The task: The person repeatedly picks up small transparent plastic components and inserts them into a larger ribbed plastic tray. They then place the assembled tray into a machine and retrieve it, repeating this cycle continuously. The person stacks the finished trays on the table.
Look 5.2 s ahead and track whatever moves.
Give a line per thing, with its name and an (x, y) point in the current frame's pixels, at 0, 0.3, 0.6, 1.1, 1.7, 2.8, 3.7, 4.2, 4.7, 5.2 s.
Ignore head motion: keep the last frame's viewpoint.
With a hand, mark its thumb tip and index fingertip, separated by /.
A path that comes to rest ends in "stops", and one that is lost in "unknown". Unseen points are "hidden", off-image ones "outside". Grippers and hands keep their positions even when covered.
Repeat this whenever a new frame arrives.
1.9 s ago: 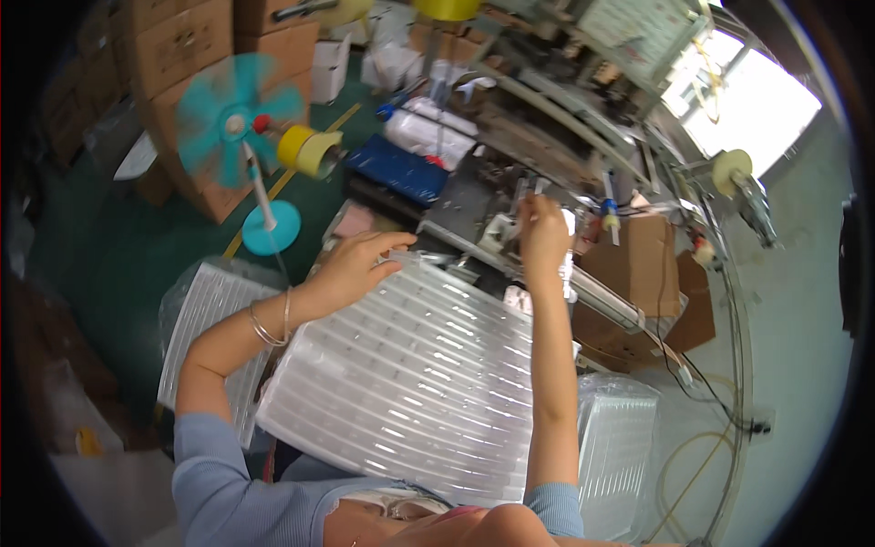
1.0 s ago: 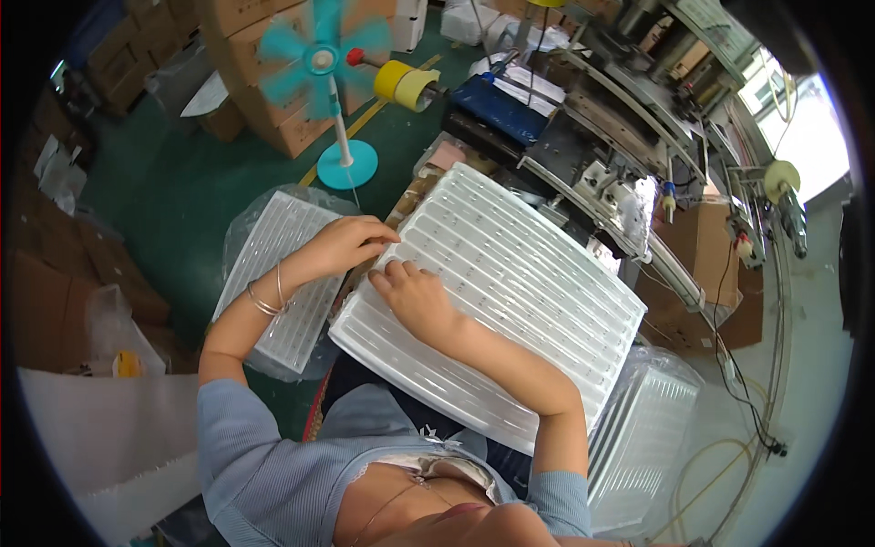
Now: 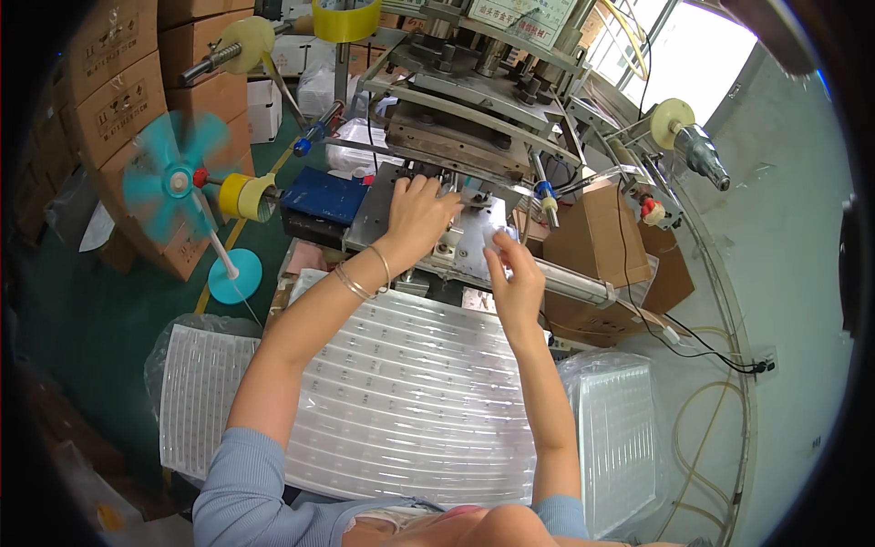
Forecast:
clear plastic tube: (448, 191) (352, 282) (304, 385) (303, 394) hidden hidden hidden hidden hidden hidden
clear plastic tube: (496, 239) (464, 202) (447, 206) hidden hidden (343, 375) hidden hidden hidden hidden
clear plastic tube: hidden hidden hidden (337, 401) (420, 323) (462, 203) hidden hidden (453, 200) (367, 368)
clear plastic tube: hidden hidden hidden hidden hidden hidden (375, 395) (445, 321) (491, 237) (460, 205)
left hand: (449, 212)/(452, 196) (334, 301)/(343, 274) (300, 394)/(305, 374) (297, 404)/(303, 391) (338, 310)/(346, 288) (331, 392)/(341, 373) (322, 379)/(326, 363) (368, 299)/(372, 280) (441, 218)/(444, 207) (352, 383)/(360, 362)
right hand: (486, 251)/(494, 237) (466, 207)/(469, 202) (429, 283)/(434, 262) (345, 410)/(342, 405) (410, 332)/(417, 321) (464, 200)/(470, 196) (380, 412)/(361, 396) (430, 331)/(440, 313) (483, 243)/(489, 226) (466, 226)/(480, 202)

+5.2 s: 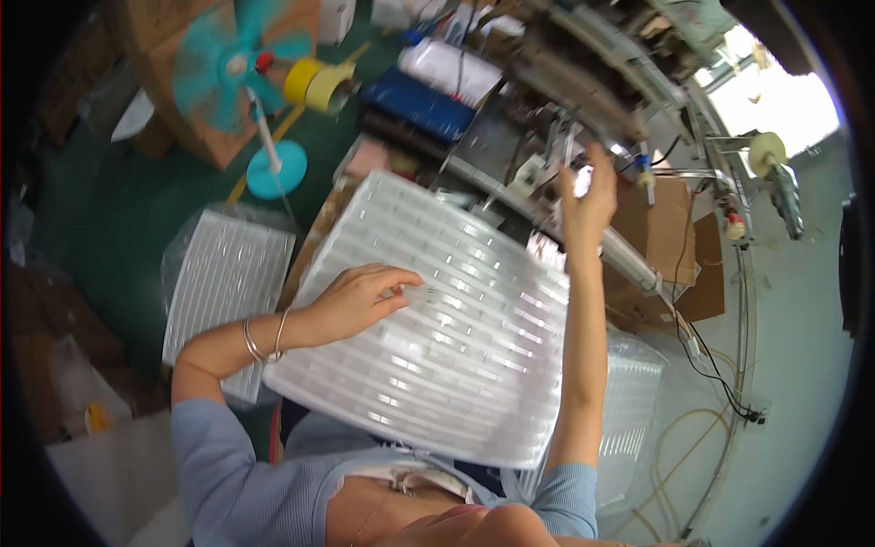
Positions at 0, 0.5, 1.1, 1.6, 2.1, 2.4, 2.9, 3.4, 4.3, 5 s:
clear plastic tube: (424, 291) (405, 330) hidden hidden hidden hidden hidden hidden hidden hidden
clear plastic tube: (562, 146) hidden hidden (549, 128) (486, 274) (443, 348) (423, 340) hidden hidden hidden
clear plastic tube: hidden (431, 349) (537, 300) (585, 223) (560, 149) (562, 150) hidden hidden (515, 262) (445, 350)
clear plastic tube: hidden hidden hidden hidden hidden hidden (456, 360) (589, 292) (563, 149) (541, 136)
left hand: (403, 305)/(416, 283) (389, 334)/(400, 331) (398, 301)/(411, 278) (549, 153)/(547, 137) (459, 288)/(485, 264) (428, 352)/(444, 342) (404, 349)/(421, 338) (437, 253)/(447, 234) (489, 273)/(509, 255) (423, 360)/(440, 350)
right hand: (563, 170)/(583, 150) (445, 361)/(430, 349) (521, 305)/(530, 288) (571, 231)/(581, 214) (559, 152)/(570, 144) (519, 283)/(525, 264) (454, 370)/(447, 359) (573, 288)/(578, 282) (556, 154)/(565, 143) (479, 379)/(469, 366)

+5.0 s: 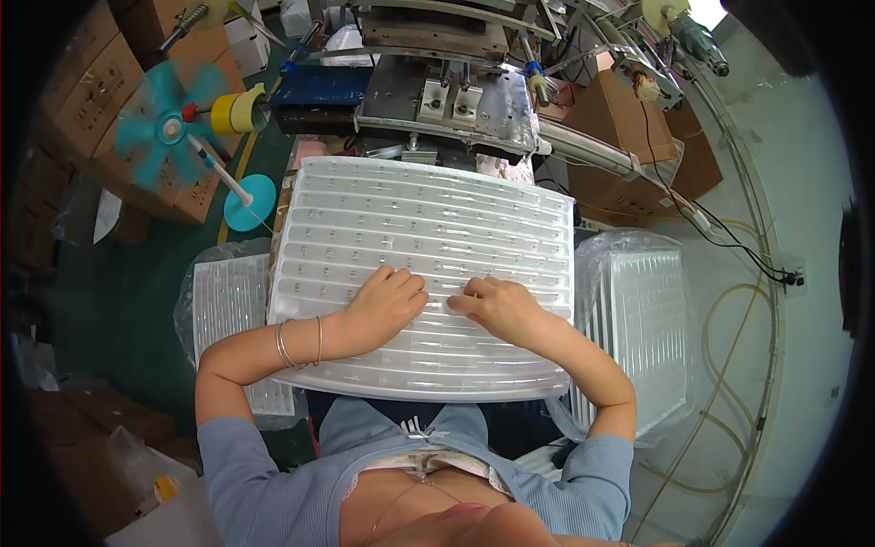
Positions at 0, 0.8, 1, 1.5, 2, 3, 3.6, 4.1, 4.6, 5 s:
clear plastic tube: (426, 65) (394, 65) (422, 56) (415, 147) (467, 293) hidden hidden hidden hidden hidden
clear plastic tube: (461, 302) (496, 162) (505, 131) (454, 69) hidden hidden (441, 75) (481, 259) (478, 301) hidden
clear plastic tube: hidden hidden hidden hidden hidden (523, 250) (457, 72) (454, 67) (442, 65) (432, 63)
clear plastic tube: hidden hidden hidden hidden hidden hidden hidden hidden (509, 306) (559, 217)
left hand: (409, 314)/(420, 299) (396, 142)/(399, 121) (436, 76)/(434, 63) (409, 180)/(423, 154) (442, 303)/(465, 288) (402, 185)/(411, 162) (427, 104)/(437, 81) (460, 278)/(479, 250) (464, 313)/(476, 304) (435, 263)/(444, 249)
right hand: (470, 315)/(455, 305) (500, 173)/(497, 157) (502, 141)/(500, 122) (454, 71)/(457, 65) (510, 179)/(519, 158) (512, 257)/(518, 237) (459, 81)/(460, 67) (510, 142)/(516, 126) (516, 318)/(502, 308) (552, 227)/(559, 213)

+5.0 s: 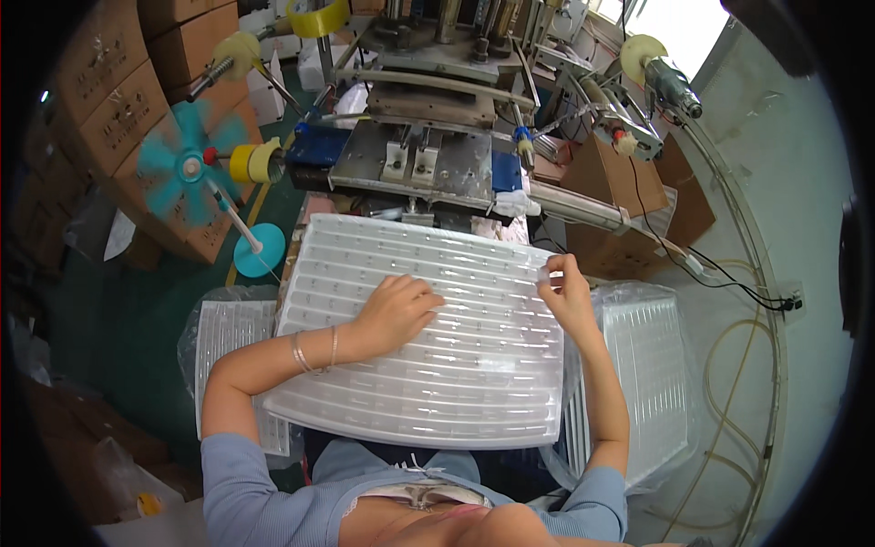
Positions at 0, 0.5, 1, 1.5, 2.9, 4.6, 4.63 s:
clear plastic tube: (431, 132) (421, 130) (428, 218) (486, 342) hidden hidden hidden
clear plastic tube: (547, 275) (524, 216) (450, 141) (445, 140) (438, 131) (512, 340) (512, 340)
left hand: (429, 318)/(438, 305) (431, 163)/(429, 144) (422, 236)/(430, 229) (468, 354)/(485, 338) (455, 159)/(449, 138) (494, 349)/(505, 331) (487, 339)/(497, 320)
right hand: (541, 285)/(547, 272) (525, 231)/(528, 214) (450, 140)/(455, 134) (515, 278)/(512, 266) (479, 173)/(486, 153) (548, 371)/(544, 359) (551, 369)/(548, 357)

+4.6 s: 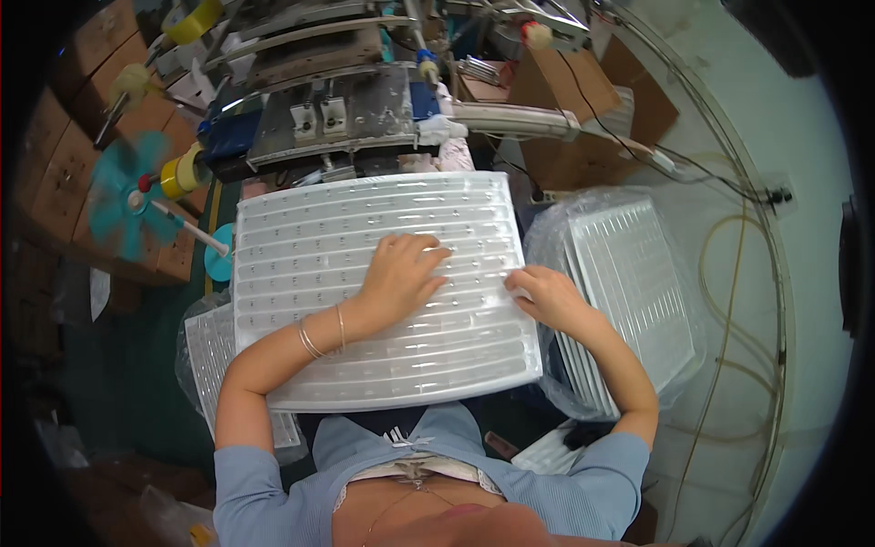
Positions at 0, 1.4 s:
clear plastic tube: (513, 287) (347, 77)
left hand: (439, 281)/(444, 258) (358, 227)/(364, 202)
right hand: (522, 298)/(515, 286) (383, 96)/(396, 68)

